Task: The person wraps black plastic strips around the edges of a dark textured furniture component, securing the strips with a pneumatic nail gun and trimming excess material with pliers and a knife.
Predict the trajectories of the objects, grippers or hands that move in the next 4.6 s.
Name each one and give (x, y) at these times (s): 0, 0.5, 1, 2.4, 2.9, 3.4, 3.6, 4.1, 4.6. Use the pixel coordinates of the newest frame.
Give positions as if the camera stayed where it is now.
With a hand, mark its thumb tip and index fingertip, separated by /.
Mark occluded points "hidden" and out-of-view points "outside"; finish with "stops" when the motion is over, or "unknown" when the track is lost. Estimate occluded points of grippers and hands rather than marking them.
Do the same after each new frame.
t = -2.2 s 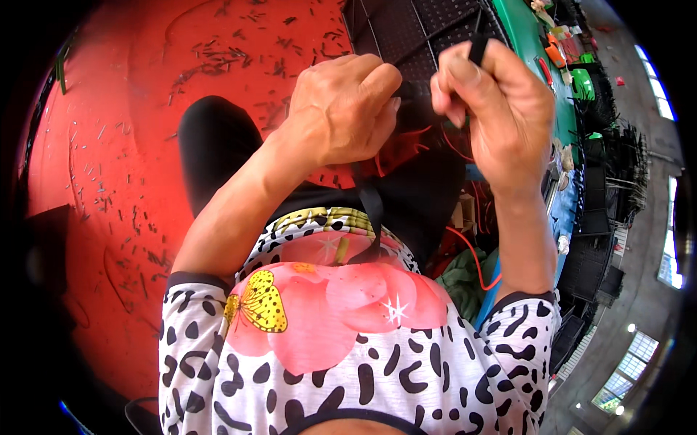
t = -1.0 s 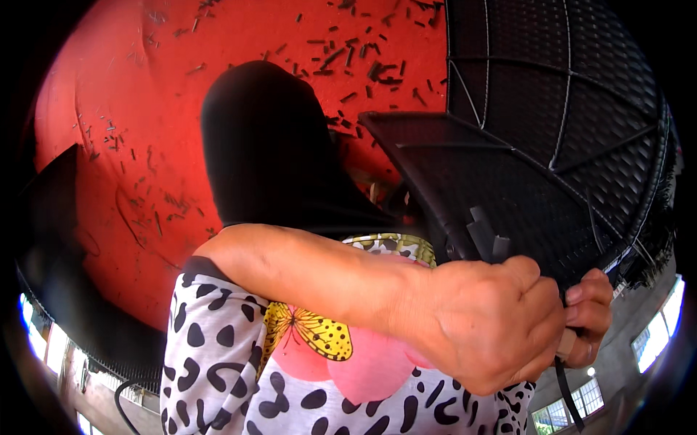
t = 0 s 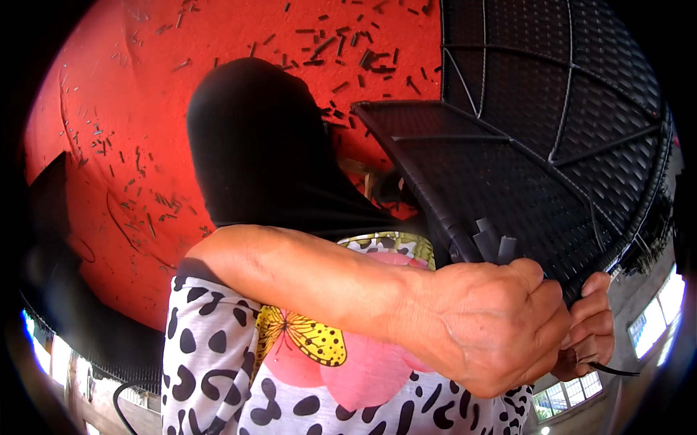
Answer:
black woven wicker furniture frame: (529, 157) (533, 170) (582, 208) (530, 194) (511, 242) (506, 245) (505, 245) (508, 231) (535, 218)
black plastic wicker strip: (604, 368) (603, 361) (628, 311) hidden hidden hidden hidden hidden hidden
left hand: (511, 345)/(519, 326) (516, 341)/(520, 322) (518, 263)/(553, 268) (347, 86)/(344, 87) (354, 149)/(354, 150) (365, 158)/(358, 150) (362, 151)/(355, 150) (367, 121)/(360, 118) (392, 92)/(383, 88)
right hand: (564, 363)/(557, 350) (579, 361)/(563, 351) (598, 313)/(586, 293) (585, 320)/(588, 320) (550, 422)/(558, 421) outside/(564, 423) outside/(569, 423) (557, 422)/(574, 417) (582, 367)/(587, 360)

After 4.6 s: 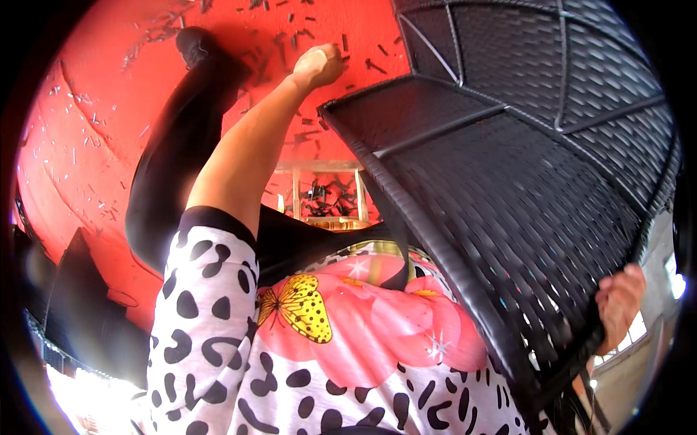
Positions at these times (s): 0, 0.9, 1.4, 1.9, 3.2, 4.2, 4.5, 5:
black woven wicker furniture frame: (512, 141) (545, 6) (577, 100) (521, 26) (504, 142) (501, 184) (498, 187) (563, 69)
black plastic wicker strip: hidden hidden (477, 71) (600, 203) (433, 128) (426, 190) (419, 163) (426, 169)
left hand: (343, 62)/(334, 61) (448, 216)/(462, 215) (426, 160)/(393, 100) (413, 111)/(385, 38) (406, 148)/(377, 144) (402, 163)/(393, 194) (400, 165)/(398, 200) (400, 159)/(394, 145)
right hand: (602, 298)/(605, 290) (446, 78)/(477, 39) (403, 145)/(407, 110) (517, 224)/(483, 193) (460, 93)/(440, 33) (446, 166)/(416, 168) (420, 144)/(400, 144) (463, 186)/(484, 202)

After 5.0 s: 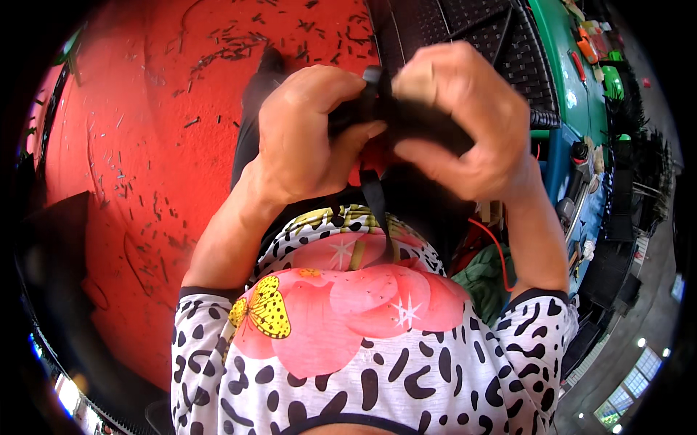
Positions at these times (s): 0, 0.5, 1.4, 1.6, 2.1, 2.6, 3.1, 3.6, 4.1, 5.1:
black woven wicker furniture frame: (446, 38) (448, 78) (451, 83) (447, 88) (457, 89) (403, 134) (384, 111) (410, 61) (401, 57) (406, 64)
black plastic wicker strip: (372, 83) (404, 159) (398, 128) (396, 136) (386, 124) (410, 110) (411, 92) (409, 83) (414, 75) (415, 82)
left hand: (373, 128)/(361, 87) (363, 114)/(384, 83) (363, 107)/(377, 83) (365, 105)/(375, 84) (369, 101)/(371, 80) (367, 87)/(351, 73) (355, 69)/(351, 71) (363, 74)/(360, 75) (369, 74)/(365, 78) (369, 73)/(366, 74)
right hand: (410, 124)/(401, 82) (418, 203)/(434, 203) (421, 140)/(407, 142) (416, 166)/(403, 163) (387, 135)/(393, 129) (417, 111)/(405, 69) (410, 106)/(424, 58) (393, 94)/(441, 70) (401, 84)/(443, 50) (401, 91)/(440, 77)

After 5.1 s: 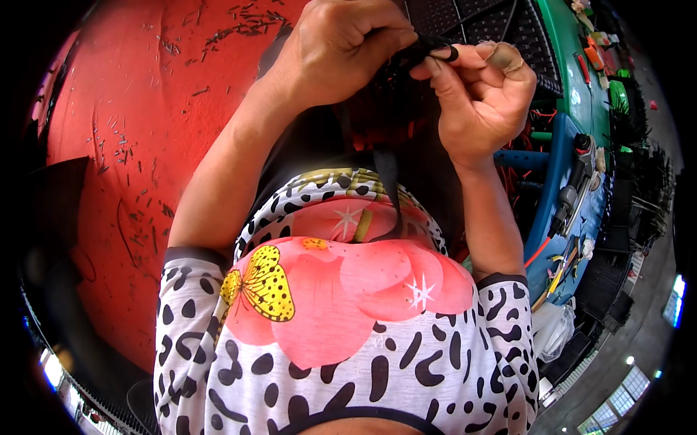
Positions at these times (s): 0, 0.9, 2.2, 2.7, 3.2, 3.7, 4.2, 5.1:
black plastic wicker strip: (446, 50) (443, 49) (435, 39) (438, 38) (440, 41) (442, 53) stops
left hand: (403, 35)/(400, 35) (401, 35)/(396, 33) (408, 26)/(408, 25) (407, 25)/(408, 24) (408, 26)/(408, 27) (409, 28)/(406, 28) (409, 28)/(408, 25) (410, 28)/outside
right hand: (431, 58)/(471, 47) (424, 51)/(461, 52) (428, 40)/(456, 36) (422, 42)/(463, 37) (414, 43)/(448, 46) (419, 53)/(447, 57) (422, 43)/(445, 53) (419, 49)/(446, 59)

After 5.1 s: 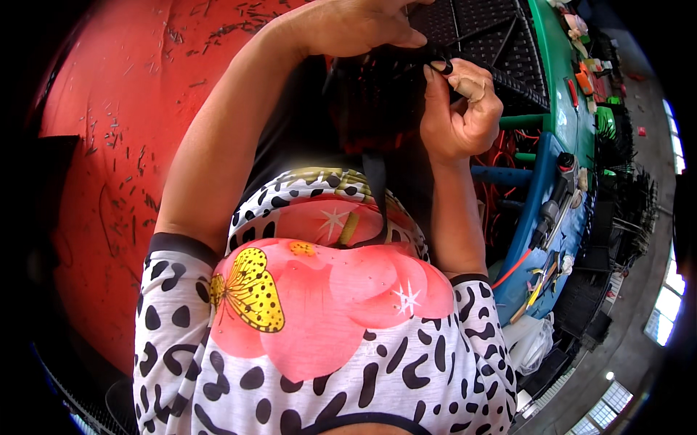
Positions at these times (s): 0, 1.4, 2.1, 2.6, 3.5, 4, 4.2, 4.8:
black woven wicker furniture frame: (444, 41) (415, 71) (406, 79) (411, 77) (463, 95) (459, 105) (456, 98) (447, 105)
black plastic wicker strip: (444, 65) (424, 49) hidden hidden hidden (422, 63) (413, 45) (406, 37)
left hand: (417, 41)/(429, 6) (412, 36)/(426, 10) (416, 40)/(431, 24) (413, 40)/(424, 23) (435, 80)/(430, 44) (409, 86)/(417, 66) (407, 84)/(414, 64) (380, 74)/(408, 57)
right hand: (424, 61)/(451, 74) (433, 58)/(436, 46) (420, 60)/(433, 50) (420, 76)/(438, 47) (407, 75)/(391, 71) (432, 44)/(422, 26) (417, 37)/(410, 21) (399, 50)/(407, 45)

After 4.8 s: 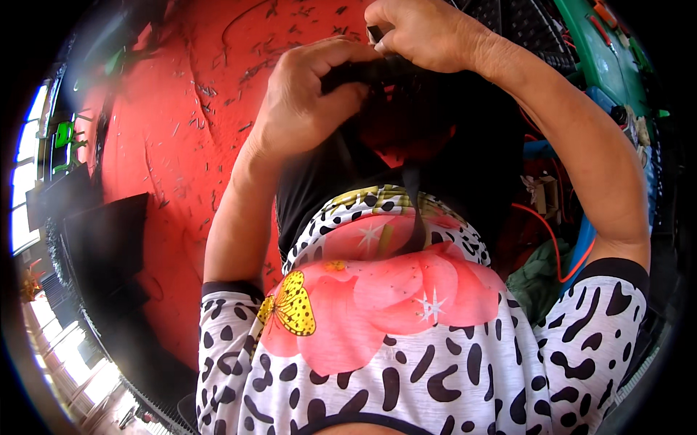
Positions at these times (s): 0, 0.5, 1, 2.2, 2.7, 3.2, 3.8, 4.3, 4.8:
black woven wicker furniture frame: (436, 87) (436, 90) (438, 90) (433, 83) (441, 72) (418, 5) (422, 30) (415, 29) (420, 68)
black plastic wicker strip: (376, 36) (372, 37) (367, 36) (361, 31) (340, 50) (378, 49) (441, 54) (410, 54) hidden
left hand: (356, 84)/(375, 56) (364, 80)/(378, 53) (373, 76)/(377, 52) (370, 55)/(365, 64) (295, 3)/(315, 5) (417, 119)/(433, 89) (379, 76)/(384, 48) (393, 61)/(380, 61) (406, 90)/(386, 73)
right hand: (374, 51)/(382, 42) (372, 47)/(380, 38) (369, 42)/(377, 35) (363, 37)/(363, 33) (378, 50)/(382, 40) (402, 69)/(404, 25) (425, 63)/(432, 67) (404, 62)/(421, 69) outside

